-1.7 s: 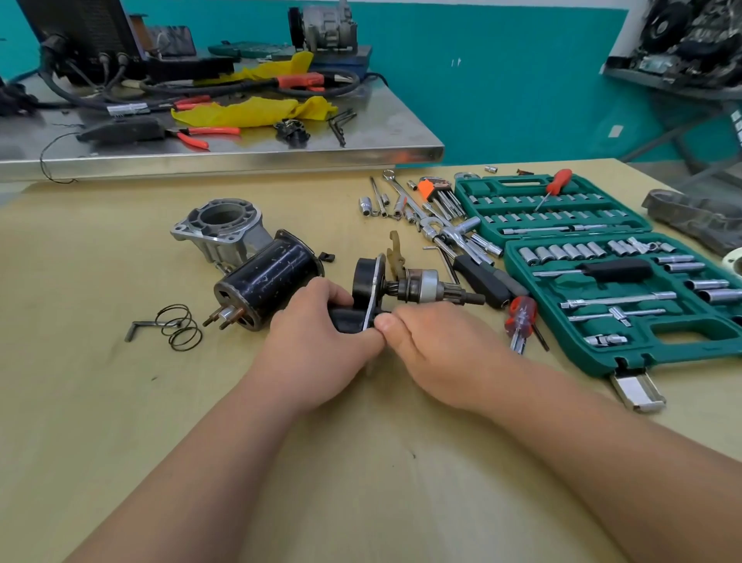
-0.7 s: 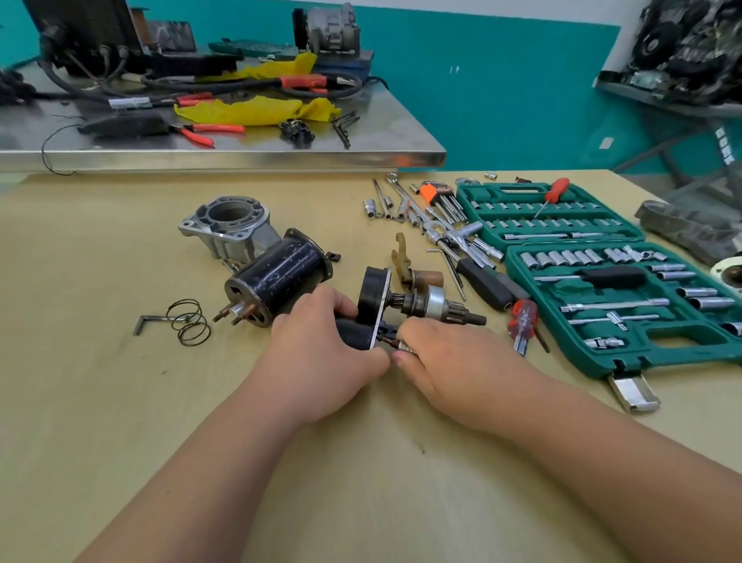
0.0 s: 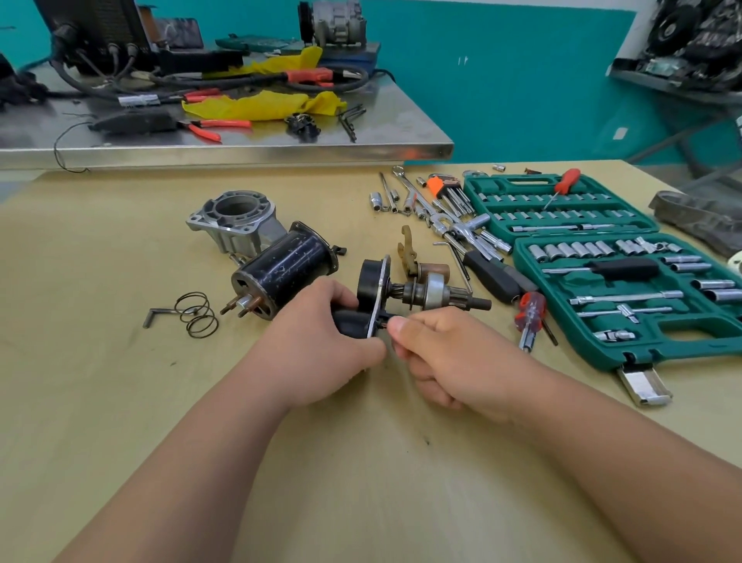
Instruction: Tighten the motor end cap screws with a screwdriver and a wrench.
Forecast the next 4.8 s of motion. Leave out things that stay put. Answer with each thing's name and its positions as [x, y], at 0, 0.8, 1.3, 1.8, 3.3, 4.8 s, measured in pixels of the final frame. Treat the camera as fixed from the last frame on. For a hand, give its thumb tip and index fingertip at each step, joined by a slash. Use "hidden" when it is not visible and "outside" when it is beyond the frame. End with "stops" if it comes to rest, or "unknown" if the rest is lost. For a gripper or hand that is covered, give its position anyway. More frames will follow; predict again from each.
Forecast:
starter solenoid and pinion assembly with metal end plate: [374, 302] [328, 314] [325, 316] [340, 317] [327, 318] [326, 320]
stubby screwdriver with red and clear handle: [530, 316] [530, 316] [530, 316] hidden [406, 343] [399, 354]
left hand: [386, 345]/[365, 307] [320, 304]/[296, 331] [329, 310]/[315, 326] [353, 340]/[327, 330] [324, 313]/[314, 326] [327, 319]/[317, 330]
right hand: [387, 314]/[404, 357] [381, 341]/[364, 358] [337, 345]/[339, 363] [446, 328]/[433, 320] [406, 351]/[393, 325] [401, 320]/[418, 357]

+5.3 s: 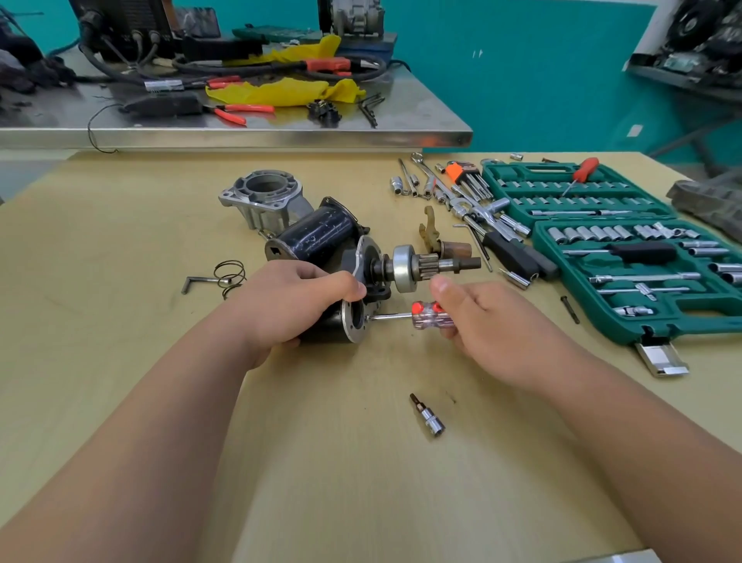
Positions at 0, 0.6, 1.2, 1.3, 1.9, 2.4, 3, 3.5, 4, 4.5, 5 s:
starter solenoid and pinion assembly with metal end plate: [359, 287] [370, 290] [367, 297] [357, 298] [351, 300] [363, 295] [380, 286] [381, 302] stops
small chrome bit socket: [429, 417] [429, 417] [429, 417] [415, 433] [396, 323] [392, 309] [380, 295] [376, 193] [441, 186] [529, 188] [492, 240]
stubby screwdriver with red and clear handle: [427, 315] [459, 323] [505, 314] stops
black-handled socket driver: [507, 253] [507, 253] [507, 253] [507, 253] [507, 253] [507, 253] [490, 245] [478, 239] [395, 275] [463, 268] [433, 331]
ratchet wrench with green and gray grip: [537, 260] [537, 260] [537, 260] [537, 260] [537, 260] [537, 260] [532, 256] [528, 252] [534, 274] [563, 276] [571, 283]
left hand: [365, 283]/[348, 296] [390, 313]/[358, 299] [372, 371]/[352, 307] [369, 371]/[347, 313] [352, 374]/[339, 305] [374, 326]/[347, 276] [374, 297]/[370, 305] [361, 200]/[396, 230] [428, 187]/[438, 226] [508, 191]/[515, 219] [481, 246]/[500, 280]
right hand: [425, 276]/[448, 332] [454, 291]/[466, 333] [420, 402]/[433, 365] [385, 448]/[410, 414] [386, 329]/[394, 310] [392, 308]/[397, 311] [479, 236]/[495, 216] [467, 194]/[476, 207] [491, 194]/[476, 229] [511, 174]/[501, 225] [510, 231]/[535, 243]

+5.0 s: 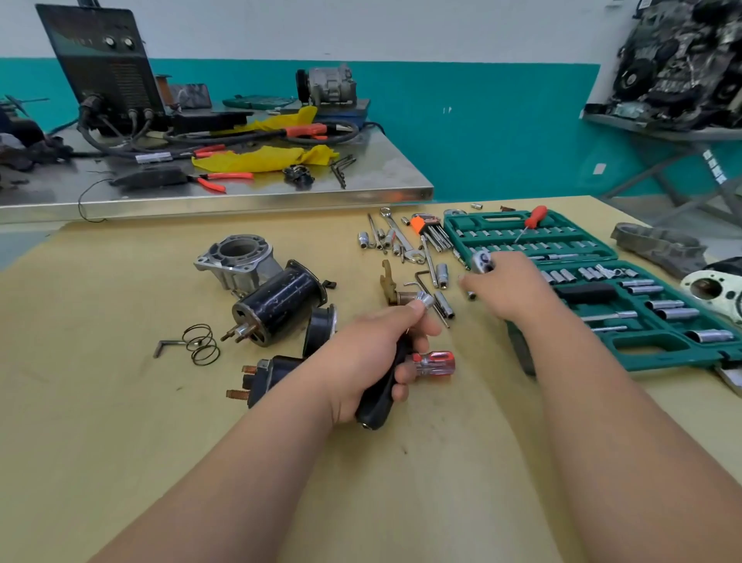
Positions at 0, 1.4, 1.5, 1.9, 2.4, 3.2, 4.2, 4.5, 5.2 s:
starter solenoid and pinion assembly with metal end plate: [308, 353] [308, 353] [308, 353] [308, 353] [308, 353] [308, 353] [306, 379] [302, 391] [300, 393]
small chrome bit socket: [423, 300] [302, 259] [309, 260] [289, 245] [286, 308] [316, 354] hidden hidden hidden
black-handled socket driver: [384, 383] [299, 347] [298, 347] [306, 320] [393, 279] [422, 308] [331, 343] [350, 331] [354, 351]
ratchet wrench with green and gray grip: [514, 329] [381, 359] [382, 361] [382, 356] [461, 349] [528, 377] [433, 372] [417, 256] [440, 242]
left hand: [421, 303]/[438, 334] [303, 257]/[315, 284] [309, 259]/[325, 291] [290, 239]/[310, 264] [289, 309]/[295, 322] [312, 360]/[285, 378] [301, 332]/[250, 361] [333, 338]/[284, 346] [319, 327]/[262, 359]
right hand: [461, 281]/[482, 291] [310, 384]/[321, 356] [309, 387]/[321, 359] [296, 381]/[313, 307] [445, 262]/[411, 267] [451, 271]/[437, 299] [338, 339]/[309, 306] [388, 267]/[367, 304] [373, 285]/[348, 357]

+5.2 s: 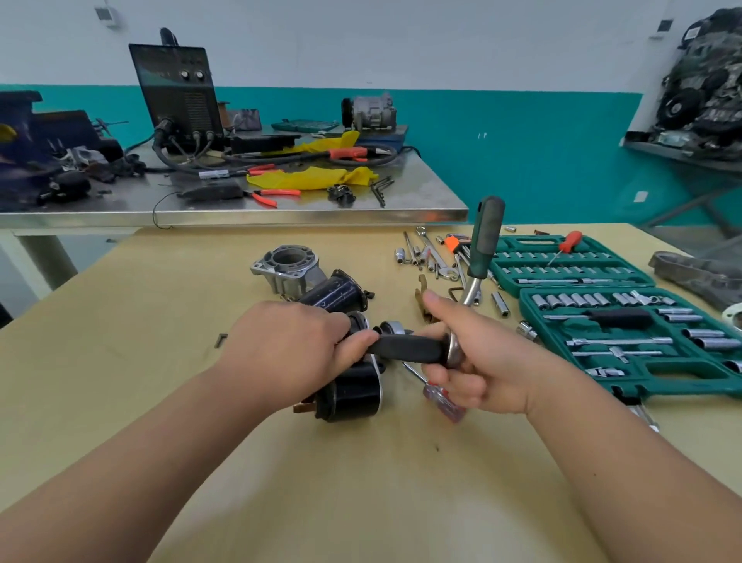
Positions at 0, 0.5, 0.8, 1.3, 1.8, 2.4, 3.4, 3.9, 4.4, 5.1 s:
starter solenoid and pinion assembly with metal end plate: [359, 374] [357, 355] [309, 366] [302, 367] [298, 366] [282, 367] [268, 360] [260, 358] stops
small chrome bit socket: hidden [366, 281] [337, 386] [325, 389] [325, 383] [314, 385] [295, 376] [292, 371] stops
black-handled socket driver: [401, 347] [447, 326] [439, 382] [429, 390] [428, 387] [416, 393] [397, 374] [393, 369] stops
ratchet wrench with green and gray grip: [480, 258] [551, 288] [510, 292] [514, 301] [515, 300] [540, 424] [522, 413] [482, 293] [470, 280] [498, 436]
left hand: [369, 326]/[317, 351] [377, 393]/[351, 347] [300, 405]/[302, 365] [306, 428]/[289, 374] [299, 430]/[286, 371] [302, 413]/[269, 382] [276, 404]/[253, 375] [269, 398]/[247, 372] [269, 393]/[245, 368] [272, 392]/[246, 367]
right hand: [417, 292]/[390, 357] [467, 328]/[454, 342] [465, 362]/[447, 379] [455, 373]/[437, 387] [447, 378]/[435, 386] [437, 385]/[423, 386] [419, 365]/[412, 372] [409, 346]/[407, 377] [407, 336]/[401, 383] [400, 377]/[401, 358]

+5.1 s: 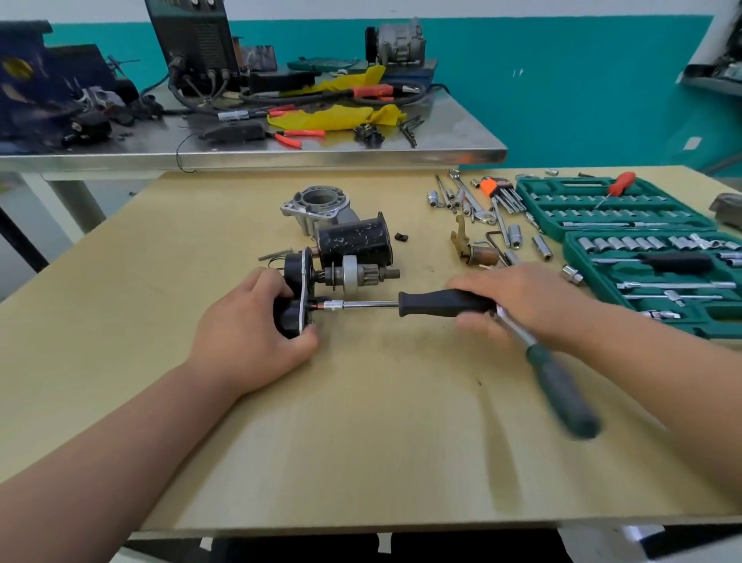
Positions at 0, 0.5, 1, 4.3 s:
ratchet wrench with green and gray grip: [547, 371] [537, 396] [536, 393] [544, 357]
right hand: [446, 312]/[442, 297] [451, 329]/[441, 292] [451, 353]/[448, 316] [452, 325]/[446, 296]

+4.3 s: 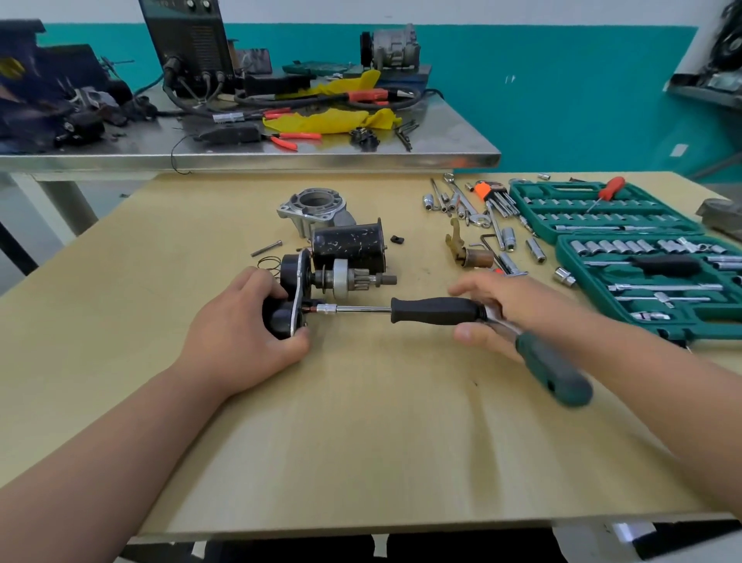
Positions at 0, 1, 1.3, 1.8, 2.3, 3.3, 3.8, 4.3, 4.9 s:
starter solenoid and pinion assembly with metal end plate: [297, 294] [315, 307] [332, 303] [337, 307] [321, 296] [297, 296] stops
small chrome bit socket: [323, 308] hidden hidden hidden [352, 321] hidden hidden [322, 302] [317, 304]
black-handled socket driver: [423, 310] [401, 311] [401, 311] [401, 311] [401, 311] [404, 280] [407, 291] [433, 293] [424, 298]
ratchet wrench with green and gray grip: [538, 356] [466, 247] [466, 247] [466, 247] [480, 251] [490, 211] [477, 217] [518, 197] [506, 206]
left hand: [305, 329]/[281, 301] [279, 304]/[308, 314] [295, 269]/[348, 318] [299, 281]/[352, 321] [298, 312]/[293, 314] [318, 336]/[293, 304] [298, 334]/[281, 312] stops
right hand: [448, 326]/[442, 297] [358, 271]/[355, 217] [354, 236]/[348, 254] [360, 228]/[353, 266] [478, 282]/[500, 294] [451, 262]/[446, 229] [435, 281]/[452, 224] [481, 266]/[485, 226] [468, 271]/[477, 231]

